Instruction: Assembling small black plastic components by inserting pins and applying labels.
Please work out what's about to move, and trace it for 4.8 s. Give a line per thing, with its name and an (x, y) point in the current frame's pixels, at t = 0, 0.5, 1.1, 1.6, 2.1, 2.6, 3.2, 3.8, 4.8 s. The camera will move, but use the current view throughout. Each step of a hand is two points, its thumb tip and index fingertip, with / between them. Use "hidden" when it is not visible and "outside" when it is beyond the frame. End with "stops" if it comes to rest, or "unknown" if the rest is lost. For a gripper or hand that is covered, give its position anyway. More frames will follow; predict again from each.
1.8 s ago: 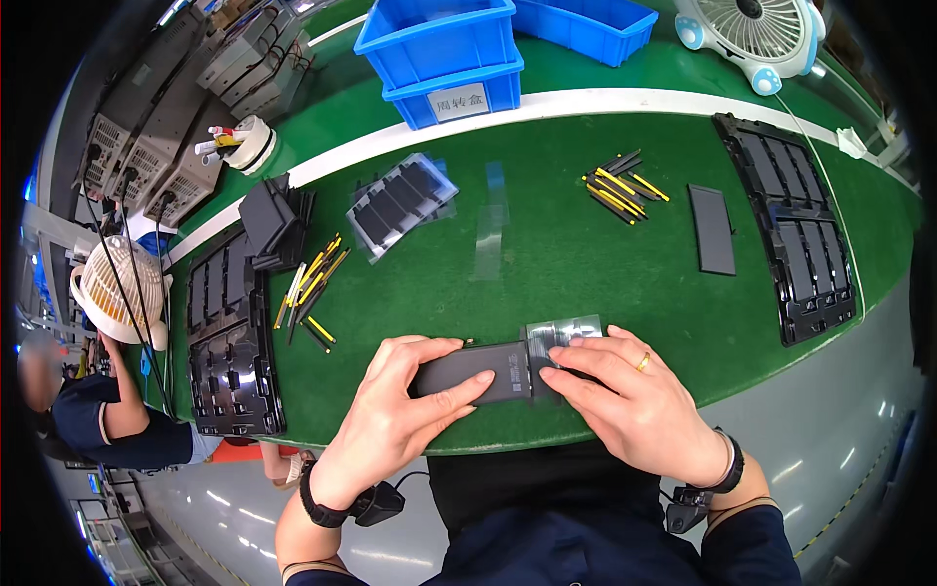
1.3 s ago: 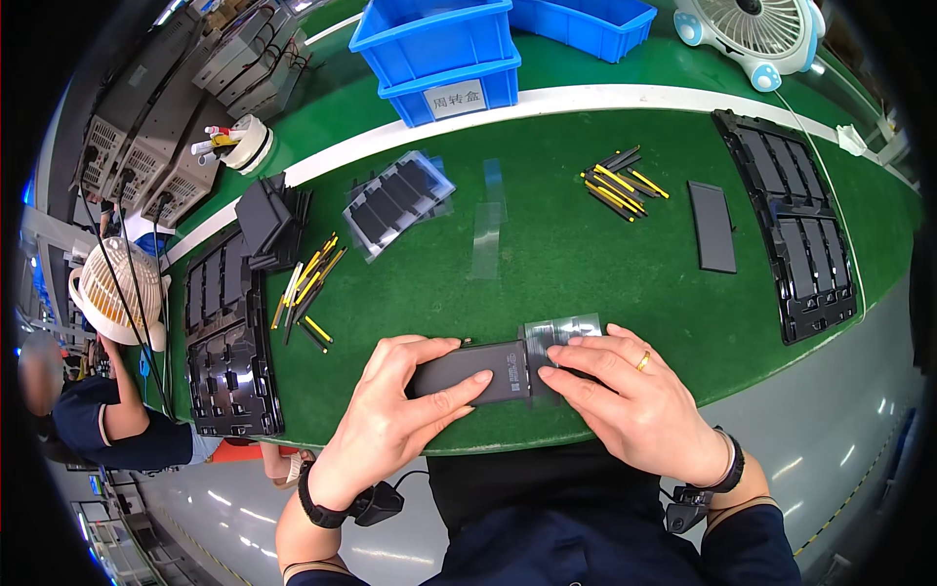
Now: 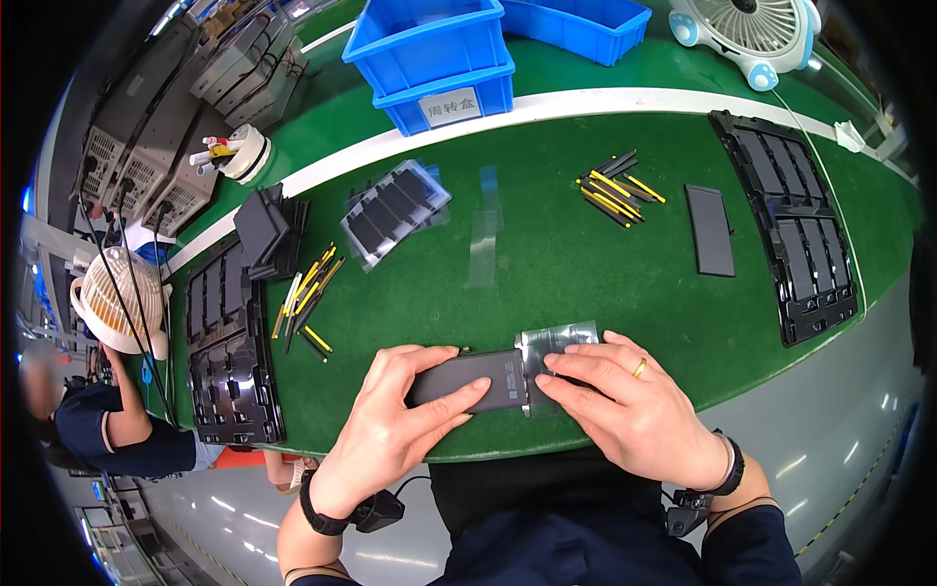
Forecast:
black flat battery with printed text: (467, 381) (468, 380) (459, 436) (461, 488) (468, 479) (470, 472) (452, 441) (454, 457) (444, 449)
clear label backing film: (558, 355) (560, 355) (470, 298) (438, 380) (451, 386) (454, 423) (401, 365) (404, 385) (517, 402)
left hand: (461, 421)/(490, 385) (460, 418)/(487, 385) (471, 455)/(361, 396) (390, 434)/(416, 415) (402, 443)/(423, 428) (428, 456)/(428, 423) (438, 427)/(426, 404) (432, 440)/(430, 415) (470, 434)/(449, 407)
right hand: (581, 411)/(552, 380) (578, 412)/(551, 379) (498, 403)/(485, 368) (481, 459)/(479, 434) (485, 448)/(484, 422) (480, 443)/(474, 413) (476, 442)/(463, 385) (499, 432)/(498, 352) (467, 449)/(471, 429)

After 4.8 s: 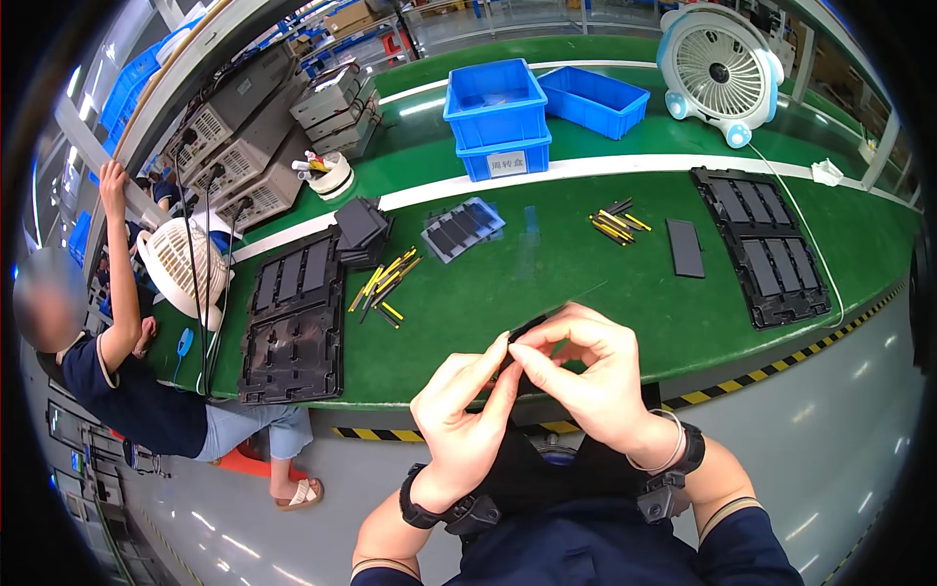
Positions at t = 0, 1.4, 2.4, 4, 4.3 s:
clear label backing film: (553, 312) (587, 280) (578, 286) stops
left hand: (513, 370)/(505, 332) (489, 367)/(489, 338) stops
right hand: (517, 360)/(520, 345) (578, 337)/(557, 303) (568, 353)/(558, 356) (527, 378)/(521, 348) (535, 370)/(532, 320)

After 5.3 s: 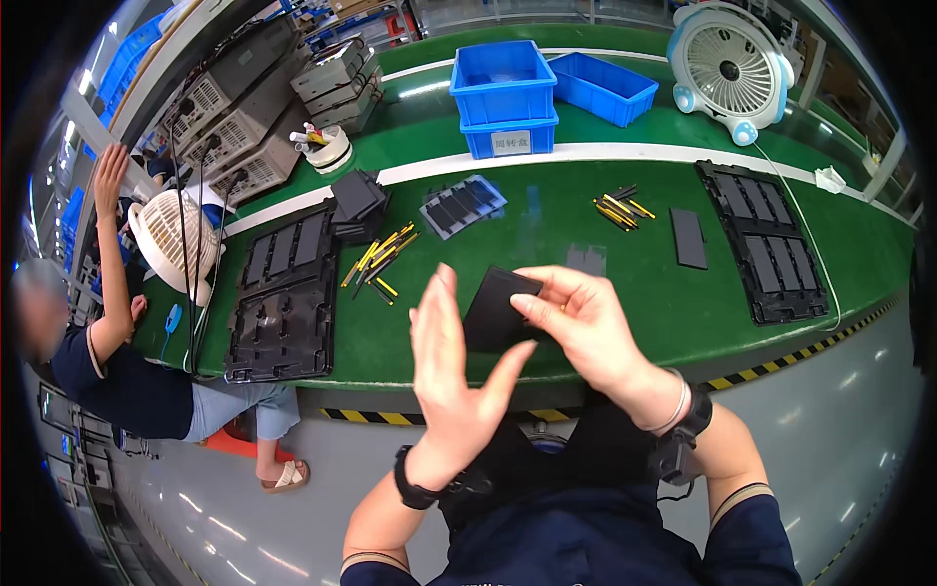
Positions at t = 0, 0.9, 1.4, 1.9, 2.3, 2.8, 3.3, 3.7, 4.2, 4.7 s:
black flat battery with printed text: (502, 311) (498, 284) (491, 285) (486, 276) (342, 277) (244, 326) stops
clear label backing film: (586, 262) hidden hidden hidden hidden (581, 300) (553, 334) (552, 370) (544, 352) (578, 309)
left hand: (510, 335)/(444, 272) (493, 290)/(486, 257) (486, 287)/(477, 252) (487, 288)/(469, 252) (354, 293)/(330, 265) (252, 334)/(242, 327) (246, 337)/(235, 327) (475, 381)/(473, 333) (525, 360)/(528, 348) (516, 215)/(514, 218)
right hand: (517, 305)/(504, 278) (500, 251)/(495, 257) (508, 252)/(495, 255) (507, 267)/(504, 241) (519, 257)/(522, 238) (573, 381)/(572, 314) (545, 397)/(543, 344) (567, 391)/(553, 376) (548, 362)/(546, 352) (564, 288)/(560, 261)

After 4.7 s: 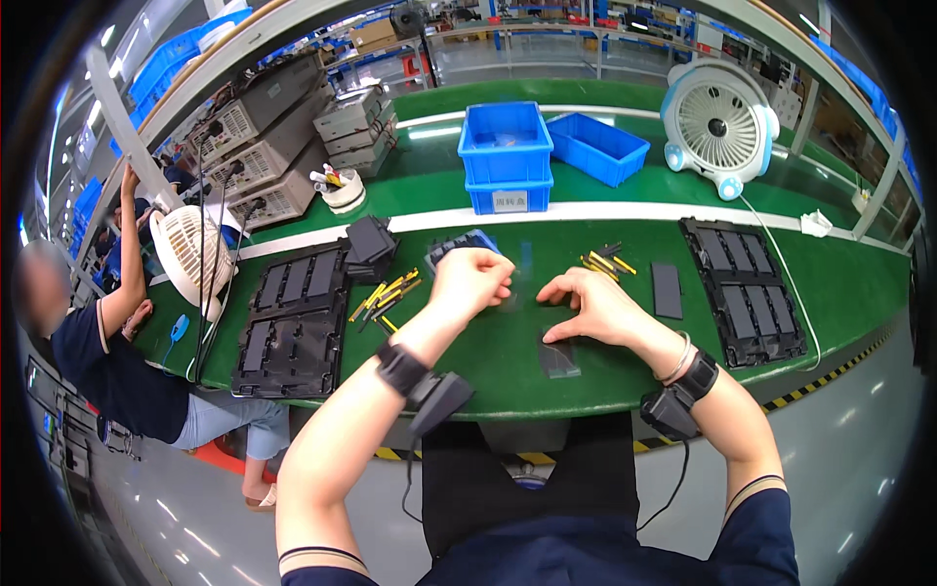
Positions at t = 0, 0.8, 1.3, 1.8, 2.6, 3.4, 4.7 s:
black flat battery: (369, 237) (364, 239) (350, 239) (481, 309) (486, 318) (488, 323) (491, 337)
left hand: (509, 269)/(507, 271) (373, 243)/(333, 228) (354, 227)/(341, 221) (474, 305)/(468, 285) (486, 299)/(482, 295) (483, 319)/(482, 287) (490, 337)/(495, 303)
right hand: (548, 336)/(546, 311) (539, 276)/(545, 271) (537, 290)/(541, 289) (493, 299)/(489, 289) (496, 308)/(492, 293) (518, 300)/(506, 292) (512, 318)/(510, 312)

